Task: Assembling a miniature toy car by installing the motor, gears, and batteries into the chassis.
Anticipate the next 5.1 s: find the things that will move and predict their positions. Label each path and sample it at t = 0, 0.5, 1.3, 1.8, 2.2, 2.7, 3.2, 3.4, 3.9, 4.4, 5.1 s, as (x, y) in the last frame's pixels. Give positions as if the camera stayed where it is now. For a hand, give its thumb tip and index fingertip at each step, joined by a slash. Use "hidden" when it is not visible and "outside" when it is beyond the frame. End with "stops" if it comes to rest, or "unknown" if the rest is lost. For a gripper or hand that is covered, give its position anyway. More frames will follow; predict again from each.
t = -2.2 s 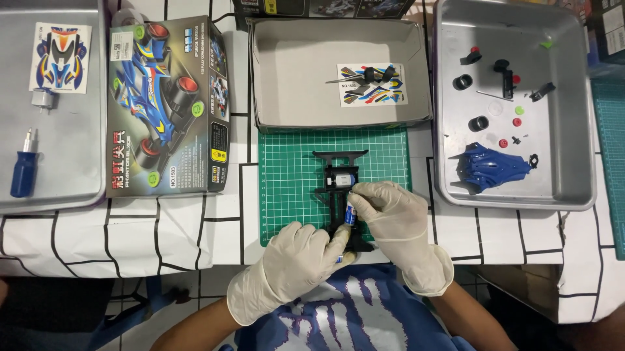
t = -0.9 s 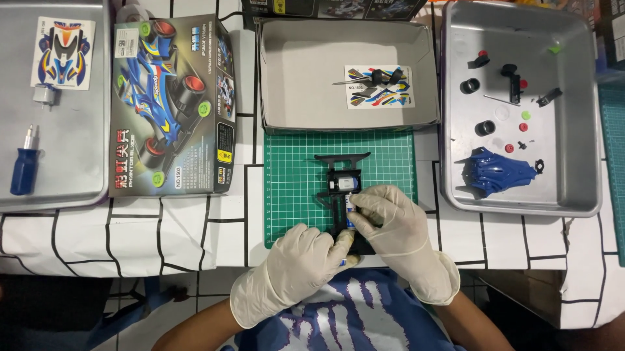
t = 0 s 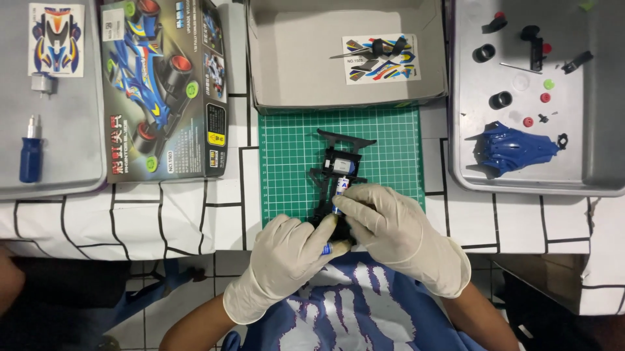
blue and white AA battery: (325, 250) (293, 241) (328, 235) (332, 229) (332, 230) (334, 229) (334, 232) (335, 233) (336, 234) (336, 233) (321, 250)
left hand: (352, 243)/(330, 218) (333, 247)/(302, 209) (353, 230)/(329, 229) (341, 221)/(342, 225) (342, 224)/(341, 225) (337, 225)/(338, 229) (334, 226)/(337, 230) (336, 227)/(336, 234) (337, 228)/(329, 238) (336, 226)/(329, 237) (342, 244)/(337, 237)
right hand: (355, 209)/(338, 199) (340, 226)/(340, 198) (366, 223)/(360, 213) (364, 234)/(363, 217) (370, 227)/(362, 215) (370, 224)/(362, 216) (364, 232)/(360, 217) (364, 230)/(362, 219) (366, 210)/(356, 201) (350, 210)/(343, 194) (387, 228)/(382, 221)

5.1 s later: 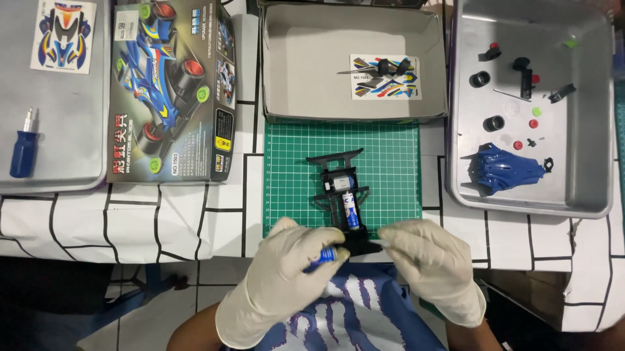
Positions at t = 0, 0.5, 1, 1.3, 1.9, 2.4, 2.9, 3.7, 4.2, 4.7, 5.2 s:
black toy car chassis: (343, 203) (340, 204) (341, 203) (342, 204) (341, 201) (342, 201) (342, 199) (345, 207) (348, 209) (361, 193) (357, 197)
blue and white AA battery: (351, 211) (351, 211) (351, 211) (351, 211) (351, 211) (351, 211) (351, 211) (352, 203) (351, 200) (358, 188) (349, 194)
blue and white AA battery: (323, 256) (408, 239) (406, 215) (410, 218) (343, 210) (340, 206) (341, 204) (351, 208) (353, 208) (369, 186) (364, 190)
left hand: (344, 251)/(340, 244) (345, 268)/(318, 185) (346, 279)/(322, 186) (343, 277)/(321, 187) (341, 275)/(323, 187) (342, 271)/(324, 187) (351, 264)/(326, 189) (343, 215)/(340, 171) (353, 204)/(345, 188) (354, 178)/(345, 184) (350, 174)/(349, 192)
right hand: (388, 237)/(385, 230) (409, 244)/(422, 229) (413, 226)/(408, 222) (410, 224)/(396, 187) (363, 225)/(348, 230) (349, 228)/(339, 224) (350, 235)/(340, 224) (397, 213)/(395, 189) (365, 218)/(371, 208) (365, 190)/(382, 180) (354, 192)/(369, 165)

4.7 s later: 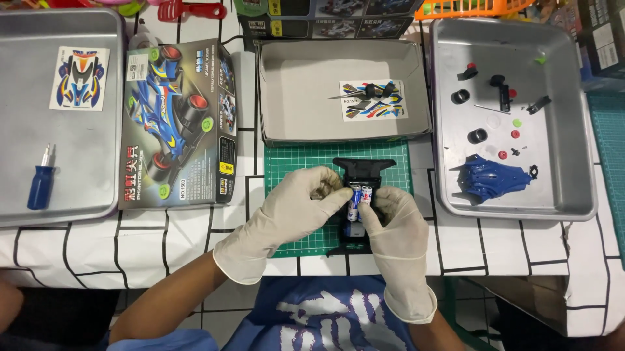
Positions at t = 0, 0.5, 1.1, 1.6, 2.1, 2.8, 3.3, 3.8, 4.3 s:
black toy car chassis: (358, 207) (354, 210) (352, 213) (348, 209) (346, 208) (346, 209) (341, 209) stops
blue and white AA battery: (353, 202) (346, 207) (345, 209) (343, 204) (340, 201) stops
blue and white AA battery: (365, 200) (360, 204) (358, 205) (354, 204) (349, 202) stops
blue-handled screwdriver: (42, 181) (42, 181) (42, 181) (42, 181) (42, 181) (42, 181) (42, 181) (39, 171) (23, 148)
left hand: (350, 193)/(342, 199) (346, 189)/(346, 206) (339, 189)/(340, 207) (348, 196)/(346, 192) (335, 198)/(321, 173) (313, 213)/(312, 182) (228, 217)/(228, 211) (29, 173)/(27, 172) (31, 150)/(22, 134)
right hand: (362, 204)/(377, 193) (351, 206)/(364, 181) (347, 205)/(363, 188) (357, 208)/(373, 186) (358, 211)/(368, 188) (349, 220)/(362, 200) (363, 209)/(361, 199) (360, 213)/(358, 206) (362, 213)/(359, 205)

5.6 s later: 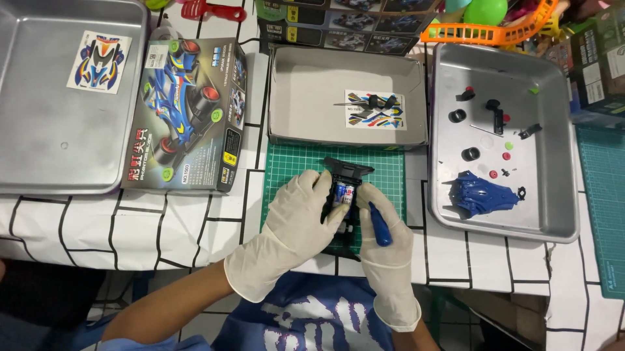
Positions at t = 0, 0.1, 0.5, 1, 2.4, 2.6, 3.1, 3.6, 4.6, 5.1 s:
black toy car chassis: (341, 206) (341, 203) (330, 207) (326, 213) stops
blue and white AA battery: (339, 195) (339, 193) (327, 198) (323, 199) (322, 214) stops
blue and white AA battery: (348, 197) (348, 196) (333, 211) stops
left hand: (344, 205)/(326, 175) (345, 206)/(333, 171) (341, 197)/(343, 185) (338, 196)/(342, 194) (327, 192)/(329, 204) stops
right hand: (364, 212)/(365, 188) (369, 213)/(369, 189) (361, 220)/(372, 198) (361, 211)/(365, 198) (352, 211)/(357, 200) stops

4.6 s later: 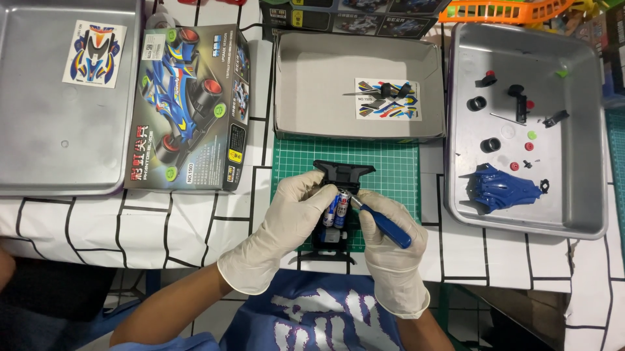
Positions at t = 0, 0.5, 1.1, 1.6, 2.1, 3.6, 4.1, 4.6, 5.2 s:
black toy car chassis: (335, 212) (334, 211) (334, 211) (344, 211) (352, 211) (350, 210) (352, 213) (352, 211) (349, 208)
blue and white AA battery: (331, 211) (330, 210) (330, 207) (339, 206) (347, 209) hidden hidden hidden hidden
blue and white AA battery: (342, 210) (341, 209) (341, 207) (349, 204) (357, 205) stops
blue-handled screwdriver: (385, 222) (384, 222) (394, 226) (400, 213) (381, 207) (366, 167) (399, 170) (409, 168) (390, 169)
left hand: (335, 188)/(338, 198) (335, 188)/(339, 198) (332, 188)/(347, 183) (344, 197)/(355, 179) (356, 193)/(363, 176) (351, 195)/(346, 175) (371, 181)/(374, 168) (367, 181)/(374, 170) (362, 194)/(356, 176)
right hand: (360, 210)/(364, 199) (361, 209)/(364, 199) (368, 206)/(372, 199) (390, 198)/(384, 194) (376, 191)/(371, 185) (365, 176)/(364, 164) (380, 170)/(379, 181) (398, 166)/(398, 145) (385, 176)/(392, 157)

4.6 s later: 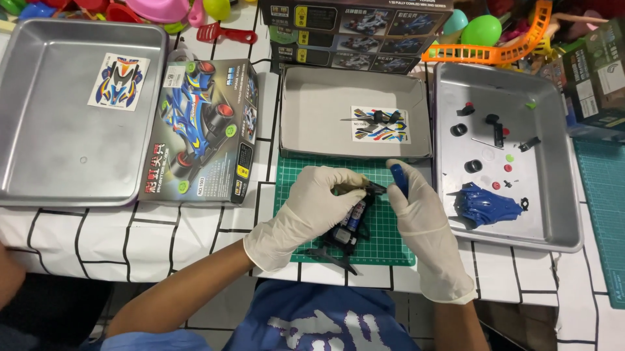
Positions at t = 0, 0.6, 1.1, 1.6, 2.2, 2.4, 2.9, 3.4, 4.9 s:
blue-handled screwdriver: (399, 179) (383, 181) (378, 179) (249, 175) (84, 155) (86, 153) stops
left hand: (363, 193)/(369, 182) (359, 206)/(353, 189) (373, 203)/(372, 196) (252, 205)/(241, 194) (81, 173)/(74, 169) (84, 175)/(79, 169) (103, 166)/(81, 160) (357, 280)/(336, 207) (366, 272)/(335, 216)
right hand: (390, 179)/(390, 162) (379, 189)/(385, 172) (387, 181)/(389, 171) (367, 208)/(365, 203) (368, 213)/(367, 201) (369, 210)/(367, 199) (358, 216)/(365, 197) (352, 216)/(361, 198) (350, 206)/(352, 200)

